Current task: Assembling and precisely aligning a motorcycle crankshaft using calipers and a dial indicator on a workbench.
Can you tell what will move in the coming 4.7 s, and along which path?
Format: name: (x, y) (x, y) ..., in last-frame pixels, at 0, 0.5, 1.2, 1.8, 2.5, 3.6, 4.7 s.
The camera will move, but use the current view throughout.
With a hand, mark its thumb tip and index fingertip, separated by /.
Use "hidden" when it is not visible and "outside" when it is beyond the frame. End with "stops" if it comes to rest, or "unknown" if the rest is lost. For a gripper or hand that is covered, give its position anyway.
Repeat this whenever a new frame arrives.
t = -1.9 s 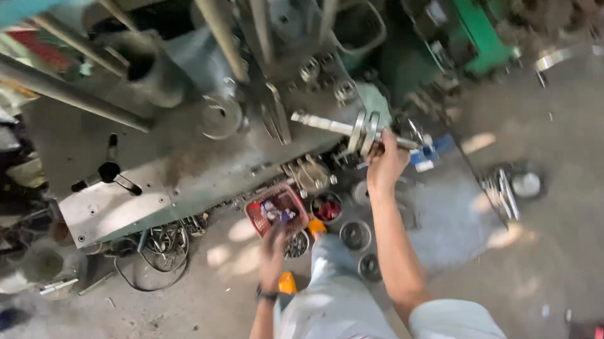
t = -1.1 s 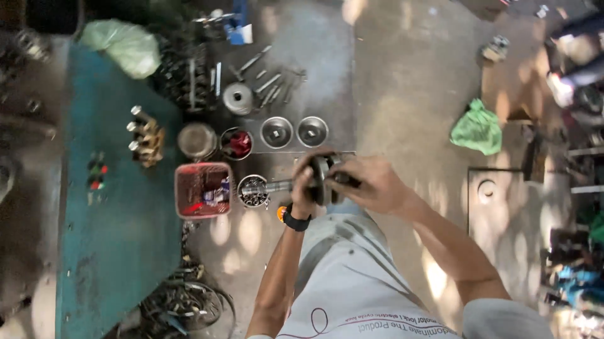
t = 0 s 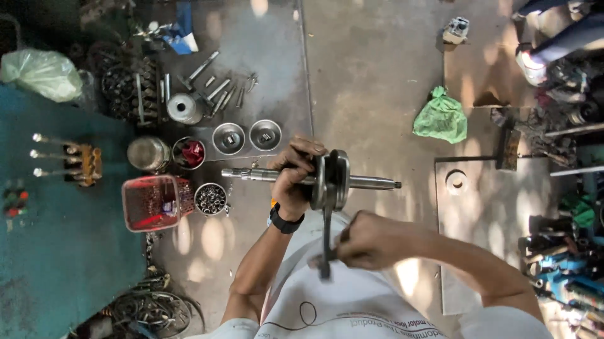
steel motorcycle crankshaft with connecting rod: (330, 181) (291, 190) (274, 166) (336, 32) outside (224, 77) (226, 94)
steel vernier caliper: (140, 97) (140, 97) (140, 97) (140, 97) (140, 97) (140, 97) (163, 74)
left hand: (303, 171)/(306, 176) (266, 178)/(269, 183) (255, 155)/(260, 159) (323, 21)/(325, 21) outside (223, 86)/(222, 87) (231, 106)/(222, 105)
right hand: (339, 269)/(349, 270) (317, 204)/(296, 207) (330, 193)/(331, 205) (374, 67)/(367, 65) outside (148, 72)/(145, 71) (160, 96)/(154, 99)

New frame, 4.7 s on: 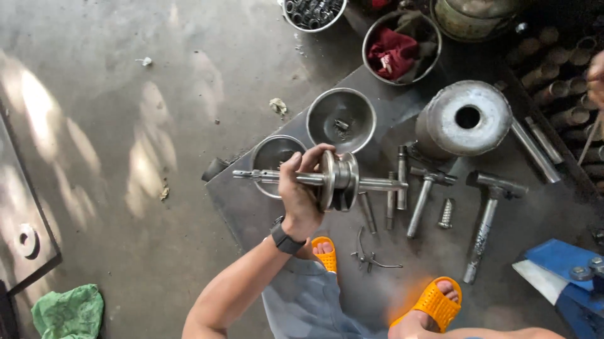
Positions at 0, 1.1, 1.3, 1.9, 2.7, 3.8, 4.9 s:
steel motorcycle crankshaft with connecting rod: (339, 181) (320, 192) (321, 191) (330, 185) (320, 173) (212, 252) (140, 258)
steel vernier caliper: (591, 137) (394, 162) (393, 161) (454, 67) (582, 82) (593, 86) (593, 86)
left hand: (297, 154)/(333, 144) (279, 167)/(307, 154) (279, 167)/(309, 154) (292, 158)/(325, 151) (291, 147)/(323, 146) (172, 235)/(222, 176) (139, 193)/(219, 186)
right hand: (553, 75)/(572, 49) (369, 172)/(360, 145) (370, 171)/(362, 144) (459, 83)/(485, 64) (572, 71)/(581, 59) (196, 229)/(202, 246) outside

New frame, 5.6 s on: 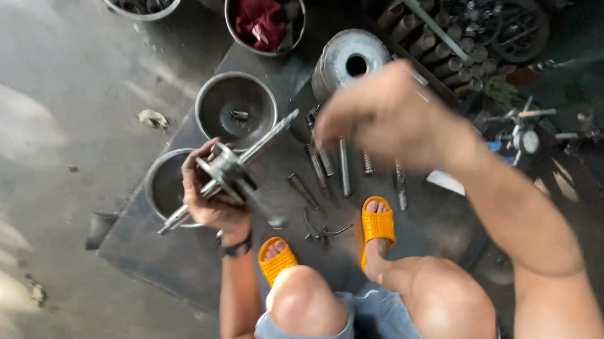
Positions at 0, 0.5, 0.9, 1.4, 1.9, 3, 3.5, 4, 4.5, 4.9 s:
steel motorcycle crankshaft with connecting rod: (227, 173) (239, 327) (239, 314) (221, 221) (326, 77) (360, 67) (370, 66) (372, 69) (366, 64) (363, 64)
hollow metal cylinder anvil stand: (351, 66) (360, 84) (367, 77) (367, 65) (375, 58) stops
large steel hammer: (400, 179) (400, 179) (400, 179) (400, 179) (400, 179) (400, 179) (400, 179) (403, 146) outside (462, 71)
tapered steel punch: (303, 191) (303, 191) (303, 191) (303, 191) (303, 191) (359, 164) (369, 43) (365, 51) (372, 50) (376, 45)
left hand: (193, 186)/(207, 153) (230, 324)/(229, 315) (224, 323)/(227, 306) (195, 234)/(206, 210) (313, 65)/(319, 55) (358, 75)/(371, 33) (385, 62)/(379, 51) (389, 59)/(384, 50) (386, 59)/(384, 47) (386, 59)/(383, 45)
right hand: (317, 130)/(318, 131) (311, 96)/(319, 78) (344, 83)/(354, 70) (334, 106)/(335, 84) (361, 189)/(356, 176) (372, 149)/(371, 147) (420, 64)/(426, 43) (402, 150)/(407, 154) (588, 67)/(563, 82) (453, 75)/(455, 109)

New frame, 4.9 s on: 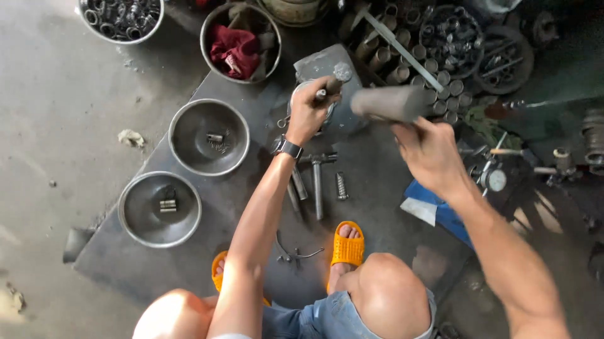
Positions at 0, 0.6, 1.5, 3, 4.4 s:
steel motorcycle crankshaft with connecting rod: (316, 102) (317, 101) (248, 154) (296, 209) (306, 207)
steel vernier caliper: (401, 50) (401, 50) (401, 50) (369, 153) (359, 180)
large steel hammer: (401, 118) (381, 176) (378, 187) stops
tapered steel punch: (339, 76) (325, 95) (356, 182) stops
left hand: (339, 96)/(334, 84) (340, 97)/(334, 80) (235, 150)/(239, 135) (258, 190)/(292, 184) (266, 186)/(294, 176)
right hand: (394, 121)/(399, 152) (377, 145)/(389, 133) (380, 161)/(385, 152) (376, 173)/(381, 150) (346, 189)/(339, 169)

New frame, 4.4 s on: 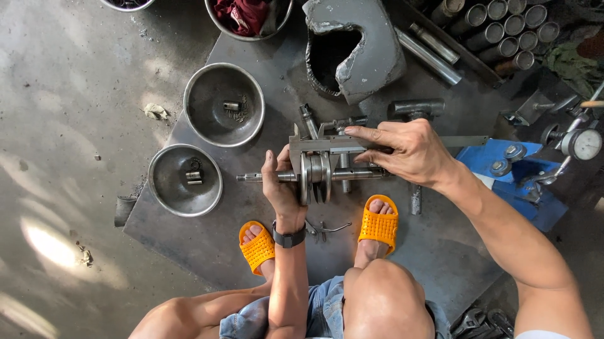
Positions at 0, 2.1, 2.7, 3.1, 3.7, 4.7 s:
steel motorcycle crankshaft with connecting rod: (315, 176) (190, 279) (202, 211) (237, 168) (324, 173) (527, 86)
steel vernier caliper: (377, 144) outside stops
hollow metal cylinder anvil stand: (353, 49) (332, 17) (337, 29) stops
brown oil squeeze bottle: (590, 47) (590, 47) (590, 47) hidden hidden outside
left hand: (268, 152)/(301, 141) (164, 285)/(177, 265) (187, 223)/(193, 195) (251, 186)/(220, 164) (327, 189)/(312, 171) (528, 70)/(526, 70)
right hand: (357, 156)/(348, 131) outside (312, 146)/(308, 137) (289, 201)/(278, 154) (341, 165)/(352, 170) (595, 69)/outside

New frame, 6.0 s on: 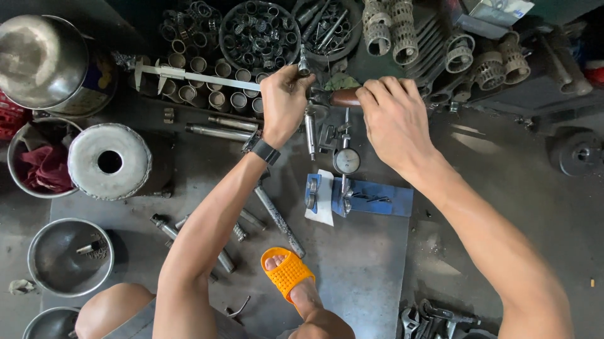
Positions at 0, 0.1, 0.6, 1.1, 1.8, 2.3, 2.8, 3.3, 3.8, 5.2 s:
steel motorcycle crankshaft with connecting rod: (308, 99) (308, 99) (307, 99) (307, 102) (296, 94) (199, 147) (49, 309) (34, 329) outside outside
brown oil squeeze bottle: (349, 97) (348, 98) (348, 100) (345, 98) (345, 95) hidden hidden hidden (32, 308) (32, 308)
left hand: (314, 76)/(312, 82) (312, 76)/(308, 84) (305, 79)/(295, 93) (301, 91)/(302, 82) (282, 91)/(284, 83) (215, 140)/(201, 131) (52, 315)/(27, 328) (17, 319)/(19, 285) outside outside
right hand: (362, 97)/(360, 92) (361, 98)/(361, 93) (365, 105)/(361, 97) (362, 106)/(358, 95) (353, 104)/(354, 85) (269, 138)/(271, 136) (72, 278)/(68, 269) outside outside outside

